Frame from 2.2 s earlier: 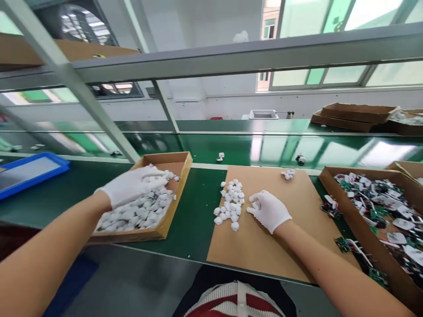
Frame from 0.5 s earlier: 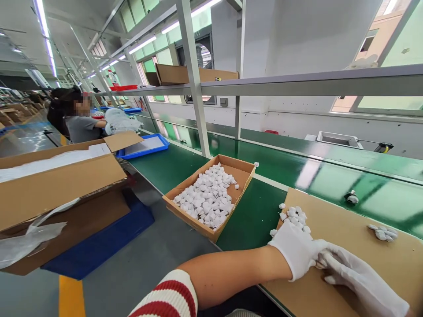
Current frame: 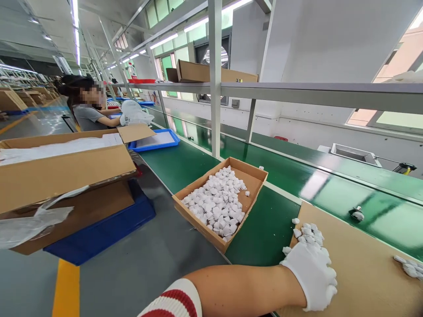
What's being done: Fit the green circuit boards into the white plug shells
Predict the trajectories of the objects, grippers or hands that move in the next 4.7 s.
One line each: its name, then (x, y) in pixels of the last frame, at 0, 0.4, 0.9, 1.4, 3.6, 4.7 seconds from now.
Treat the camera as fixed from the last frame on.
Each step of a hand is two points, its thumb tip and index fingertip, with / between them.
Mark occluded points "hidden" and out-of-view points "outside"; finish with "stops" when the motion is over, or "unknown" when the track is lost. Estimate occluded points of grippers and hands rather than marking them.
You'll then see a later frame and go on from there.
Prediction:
green circuit board with wired plug cap: hidden hidden outside (392, 271) (331, 237) (332, 240)

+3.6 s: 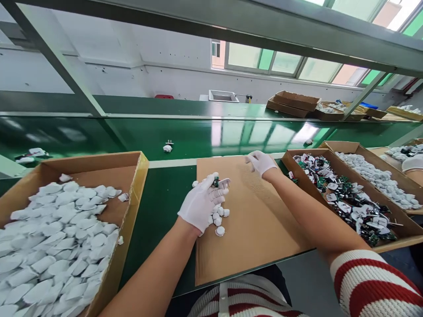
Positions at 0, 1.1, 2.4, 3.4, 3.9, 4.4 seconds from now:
green circuit board with wired plug cap: (216, 182) (221, 181) hidden (233, 193) (234, 193) (230, 189)
white plug shell: hidden (240, 186) (238, 194) (240, 198) (239, 204) (233, 199)
left hand: (216, 173)/(226, 183) (218, 179)/(216, 177) unknown
right hand: (248, 157)/(245, 162) (243, 179)/(238, 179) (240, 198)/(241, 201) (236, 192)/(236, 207) (239, 196)/(236, 192) (239, 197)/(234, 180)

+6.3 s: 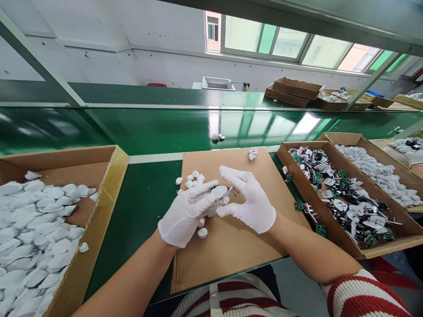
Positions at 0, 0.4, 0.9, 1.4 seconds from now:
left hand: (220, 192)/(222, 184) (219, 189)/(222, 183) (221, 192)/(223, 182) (224, 199)/(222, 198)
right hand: (216, 200)/(212, 182) (220, 194)/(221, 180) (222, 193)/(215, 193) (220, 195)/(220, 195)

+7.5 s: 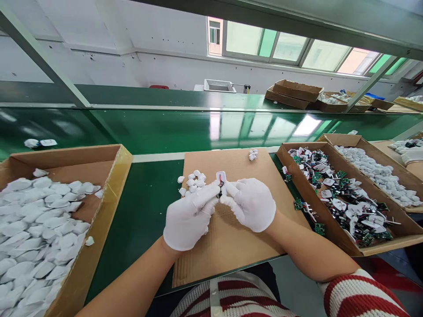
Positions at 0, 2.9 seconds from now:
left hand: (217, 192)/(216, 182) (222, 190)/(222, 196)
right hand: (223, 197)/(221, 188) (207, 203)/(214, 192)

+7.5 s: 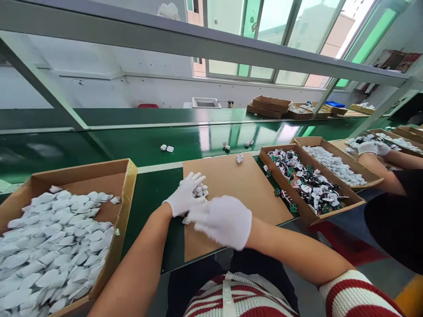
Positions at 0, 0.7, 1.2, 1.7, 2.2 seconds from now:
white plug shell: (188, 218) (219, 178) (233, 160) (236, 159) (238, 158)
left hand: (204, 197)/(204, 178) (202, 192)/(204, 180) (201, 191)/(205, 183) (200, 189)/(205, 186) (206, 192)/(208, 177)
right hand: (200, 220)/(194, 217) (217, 170)/(215, 173) (235, 154)/(235, 157) unknown

